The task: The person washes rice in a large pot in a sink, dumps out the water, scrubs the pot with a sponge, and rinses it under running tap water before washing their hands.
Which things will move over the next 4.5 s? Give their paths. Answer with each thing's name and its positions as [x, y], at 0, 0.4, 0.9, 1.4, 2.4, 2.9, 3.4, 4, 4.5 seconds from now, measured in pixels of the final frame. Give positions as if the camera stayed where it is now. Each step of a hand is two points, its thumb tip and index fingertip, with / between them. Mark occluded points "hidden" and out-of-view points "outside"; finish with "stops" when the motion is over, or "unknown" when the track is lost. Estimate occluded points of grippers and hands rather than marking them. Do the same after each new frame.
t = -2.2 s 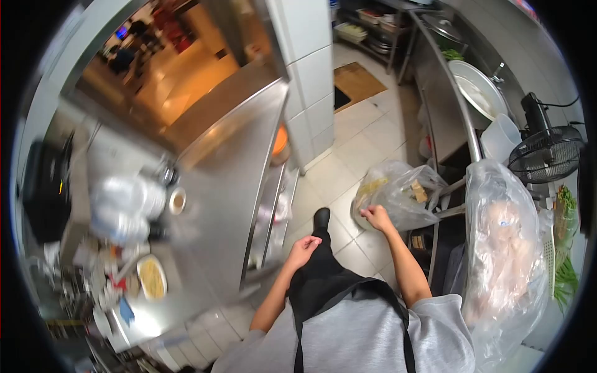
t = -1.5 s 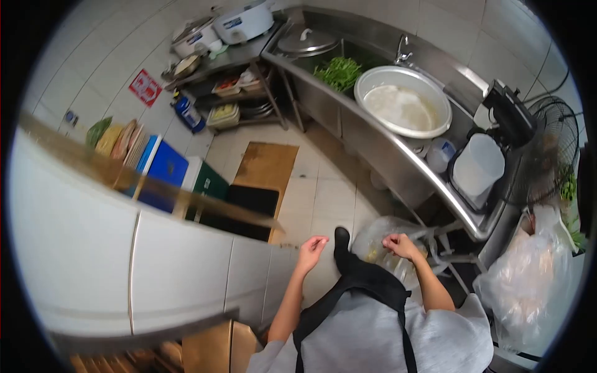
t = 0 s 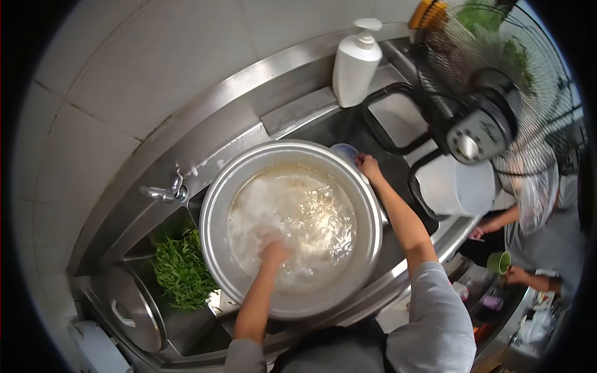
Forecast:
large metal pot: [291, 229] [291, 229] [291, 229] [291, 229] [279, 243] [278, 243] [273, 237] [299, 222] [302, 227]
left hand: [292, 251]/[280, 242] [277, 231]/[267, 227] [275, 229]/[272, 226] [282, 232]/[280, 224] [220, 249]/[209, 233] [216, 247]/[200, 232] [212, 245]/[198, 230] [237, 234]/[219, 214] [244, 247]/[236, 225]
right hand: [359, 159]/[357, 157] [335, 164]/[335, 162] [330, 166]/[332, 161] [342, 159]/[339, 159] [242, 285]/[246, 278] [321, 288]/[321, 283] [247, 170]/[248, 169] [241, 210]/[241, 206] [273, 259]/[276, 253]

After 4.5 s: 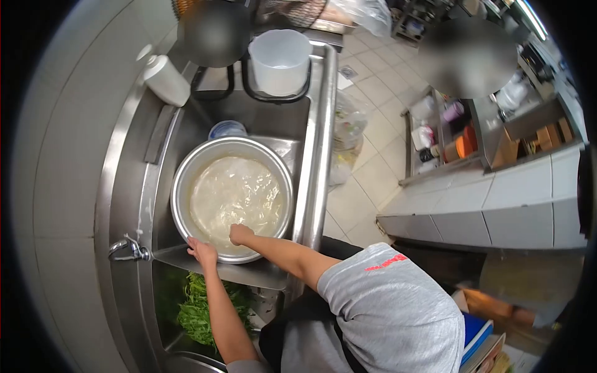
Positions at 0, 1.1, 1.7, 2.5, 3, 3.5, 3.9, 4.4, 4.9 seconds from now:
left hand: [205, 246]/[188, 237] [235, 260]/[247, 261] [241, 254]/[247, 260] [250, 252]/[248, 260] stops
right hand: [235, 238]/[235, 233] [282, 204]/[281, 202] [230, 245]/[232, 241] [271, 217]/[268, 217] [238, 156]/[227, 159] [232, 153]/[230, 156] [245, 153]/[235, 158] [243, 241]/[241, 239] [241, 184]/[235, 182]

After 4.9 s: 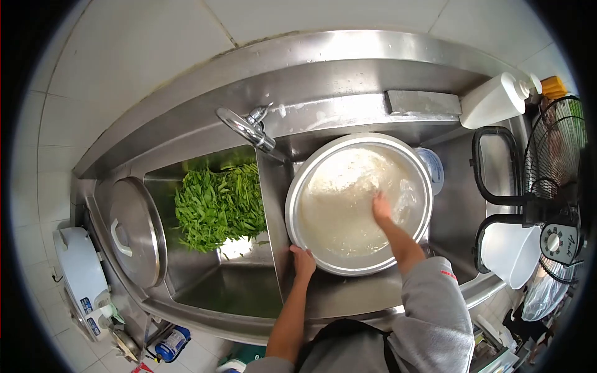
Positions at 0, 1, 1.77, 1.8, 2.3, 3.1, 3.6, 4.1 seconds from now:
right hand: [376, 201]/[376, 192] [366, 163]/[368, 157] [355, 165]/[355, 158] [365, 164]/[365, 157] [380, 163]/[381, 160] [364, 184]/[369, 177] [377, 166]/[379, 157] [317, 210]/[317, 208]

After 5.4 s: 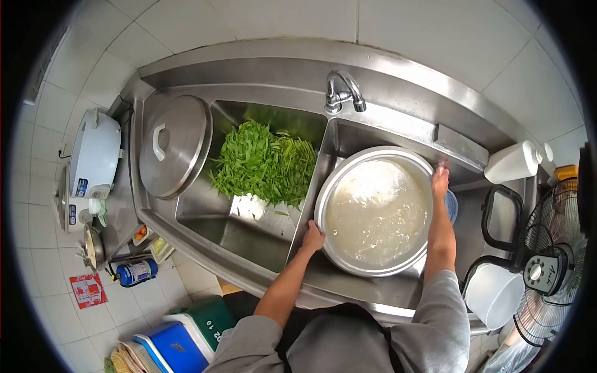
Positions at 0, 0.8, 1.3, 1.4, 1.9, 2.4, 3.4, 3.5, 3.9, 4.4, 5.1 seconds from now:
large metal pot: [378, 211] [382, 226] [406, 225] [409, 222] [432, 197] [373, 202] [203, 158] [205, 155] [202, 144] [227, 168] [239, 174]
round steel lid with white handle: [173, 145] [173, 145] [173, 145] [173, 145] [173, 145] [178, 147] [147, 137] [151, 133] stops
left hand: [323, 232]/[313, 223] [319, 238]/[307, 230] [336, 224]/[326, 211] [335, 218]/[327, 206] [321, 257]/[323, 241] [159, 142]/[147, 139] [123, 127]/[113, 122] [114, 158]/[113, 140] [157, 235]/[163, 225] [182, 238]/[188, 229] [194, 225]/[201, 219]
right hand: [439, 163]/[440, 167] [467, 255]/[458, 249] [468, 335]/[459, 317] [464, 353]/[460, 329] unknown

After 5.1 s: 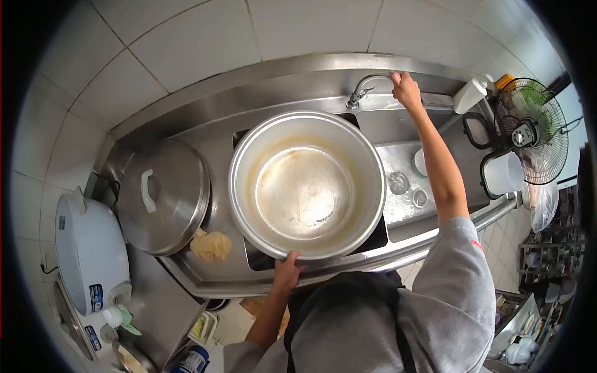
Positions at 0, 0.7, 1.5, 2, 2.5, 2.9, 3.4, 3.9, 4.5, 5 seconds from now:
curved chrome faucet: [374, 78] [359, 80] stops
dark scouring sponge: hidden hidden hidden [423, 158] [444, 142] [393, 156] [274, 165] [275, 165] [303, 208] [268, 182]
left hand: [297, 252]/[295, 244] [335, 221]/[318, 208] [363, 154]/[356, 160] [383, 103]/[380, 109] [373, 83]/[376, 87] [350, 145]/[351, 140] [237, 177]/[227, 165] stops
right hand: [391, 71]/[399, 76] [398, 99]/[398, 89] [427, 162]/[423, 155] [420, 158]/[423, 160] [448, 138]/[446, 139] [395, 154]/[384, 150] [279, 173]/[272, 165] [279, 174]/[275, 164] [298, 220]/[295, 204] [272, 197]/[261, 186]

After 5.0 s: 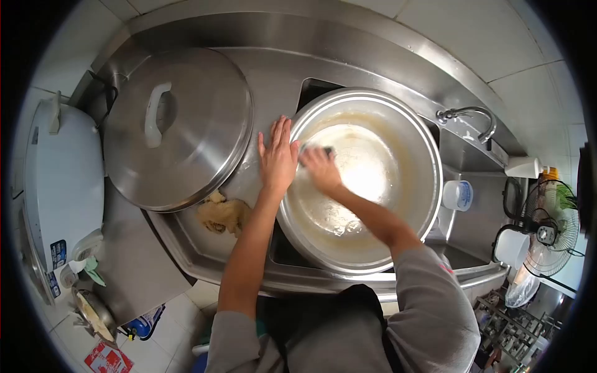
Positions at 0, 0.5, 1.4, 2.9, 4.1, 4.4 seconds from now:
dark scouring sponge: [319, 155] [328, 144] [374, 141] [385, 174] [337, 161] [344, 213]
right hand: [315, 173]/[309, 156] [326, 154]/[320, 139] [366, 145]/[379, 138] [379, 176]/[387, 174] [329, 167]/[326, 153] [347, 229]/[338, 225]

